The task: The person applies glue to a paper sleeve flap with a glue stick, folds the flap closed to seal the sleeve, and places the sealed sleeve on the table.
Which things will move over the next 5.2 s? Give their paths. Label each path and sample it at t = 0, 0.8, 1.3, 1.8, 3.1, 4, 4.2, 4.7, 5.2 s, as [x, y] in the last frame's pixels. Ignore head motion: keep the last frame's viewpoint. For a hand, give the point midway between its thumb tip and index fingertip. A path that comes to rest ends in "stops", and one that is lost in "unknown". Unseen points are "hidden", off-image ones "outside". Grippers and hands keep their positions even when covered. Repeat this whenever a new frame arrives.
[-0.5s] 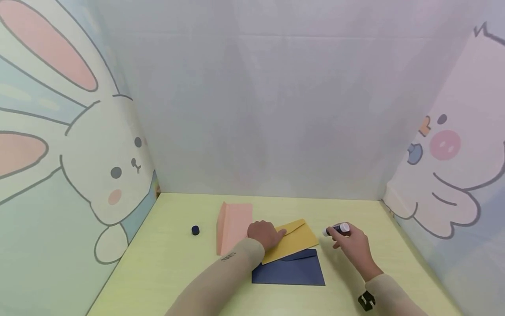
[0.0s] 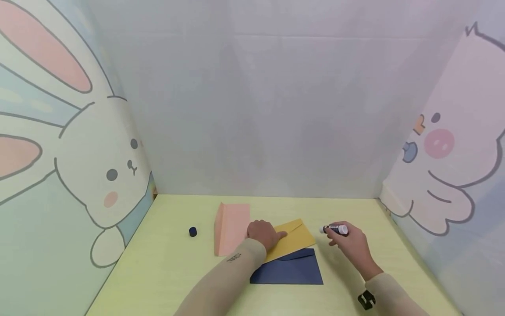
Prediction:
left hand: [278, 243] [267, 242] [267, 241] [280, 238] [275, 243] [271, 240] [275, 236] [281, 240] [278, 240]

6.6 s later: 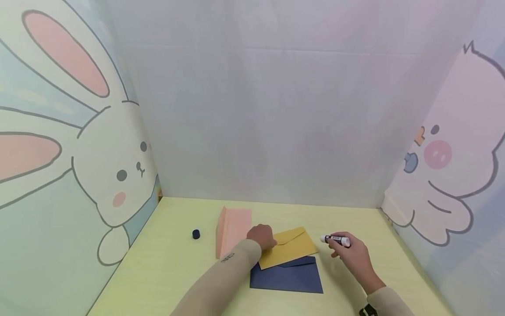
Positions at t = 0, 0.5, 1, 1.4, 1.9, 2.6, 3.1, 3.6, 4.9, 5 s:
pink paper envelope: [234, 231] [234, 231] [234, 231] [234, 231] [234, 231] [234, 231] [234, 231] [234, 231] [241, 220] [249, 217]
left hand: [272, 248] [277, 244] [282, 246] [281, 249] [275, 248] [272, 249] [269, 245] [245, 233] [217, 214] [225, 212]

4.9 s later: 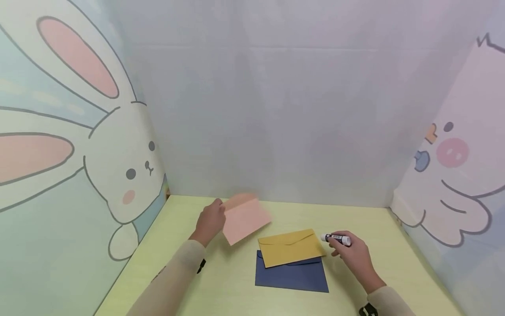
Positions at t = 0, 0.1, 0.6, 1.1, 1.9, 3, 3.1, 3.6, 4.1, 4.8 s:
pink paper envelope: [245, 219] [252, 216] [272, 222] [273, 221] [263, 218] [263, 218] [264, 217] [266, 219] [265, 218] [257, 214]
glue stick: [336, 239] [337, 239] [340, 239] [327, 230] [278, 212] [277, 213] [279, 212] [286, 210] [289, 208] [270, 214]
left hand: [223, 213] [230, 210] [254, 218] [261, 238] stops
right hand: [333, 241] [333, 241] [336, 240] [322, 232] [273, 219] [276, 221] [278, 221] [285, 220] [287, 217] [266, 222]

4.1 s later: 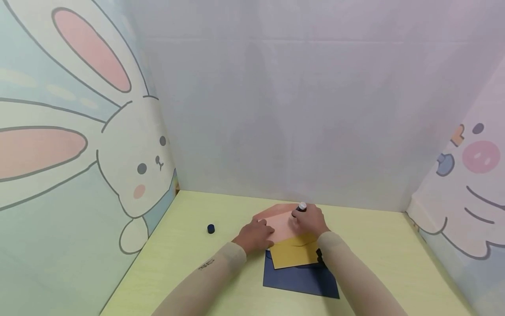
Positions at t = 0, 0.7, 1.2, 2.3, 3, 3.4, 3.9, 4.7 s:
pink paper envelope: [279, 223] [271, 218] [273, 220] [279, 223] [274, 221] [269, 219] [272, 221] [277, 223]
glue stick: [301, 209] [280, 214] [285, 212] [294, 211] [287, 209] [278, 211] [283, 210] [291, 207]
right hand: [298, 218] [276, 222] [283, 221] [293, 220] [284, 219] [278, 222] [283, 221] [293, 218]

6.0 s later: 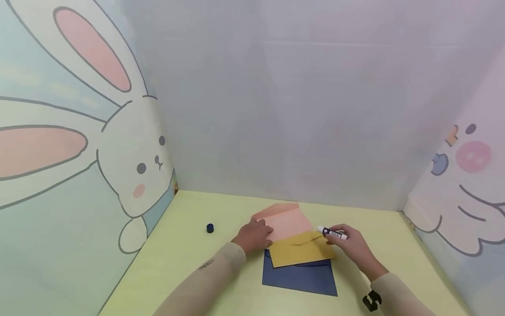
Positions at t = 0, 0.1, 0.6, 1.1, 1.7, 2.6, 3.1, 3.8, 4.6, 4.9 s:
pink paper envelope: [283, 222] [284, 222] [285, 223] [286, 223] [290, 223] stops
glue stick: [332, 233] [335, 235] [338, 236] [345, 240] [348, 240] [345, 241] [343, 241] [343, 241] [341, 241] [339, 240]
left hand: [272, 240] [271, 240] [272, 229] [271, 226] [278, 222] [284, 223] [272, 220] [272, 219] [283, 220] [279, 220]
right hand: [330, 236] [332, 238] [336, 240] [341, 243] [344, 243] [341, 244] [339, 244] [339, 244] [336, 244] [334, 243]

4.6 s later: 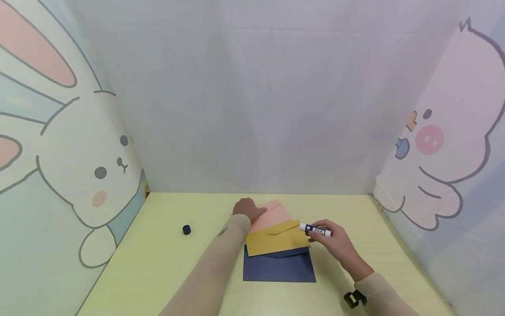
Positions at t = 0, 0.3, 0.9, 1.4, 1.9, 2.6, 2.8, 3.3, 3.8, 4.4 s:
left hand: [260, 215] [256, 215] [250, 216] [256, 214] [263, 216] [252, 216] [252, 216] [251, 216] [262, 215] [254, 215]

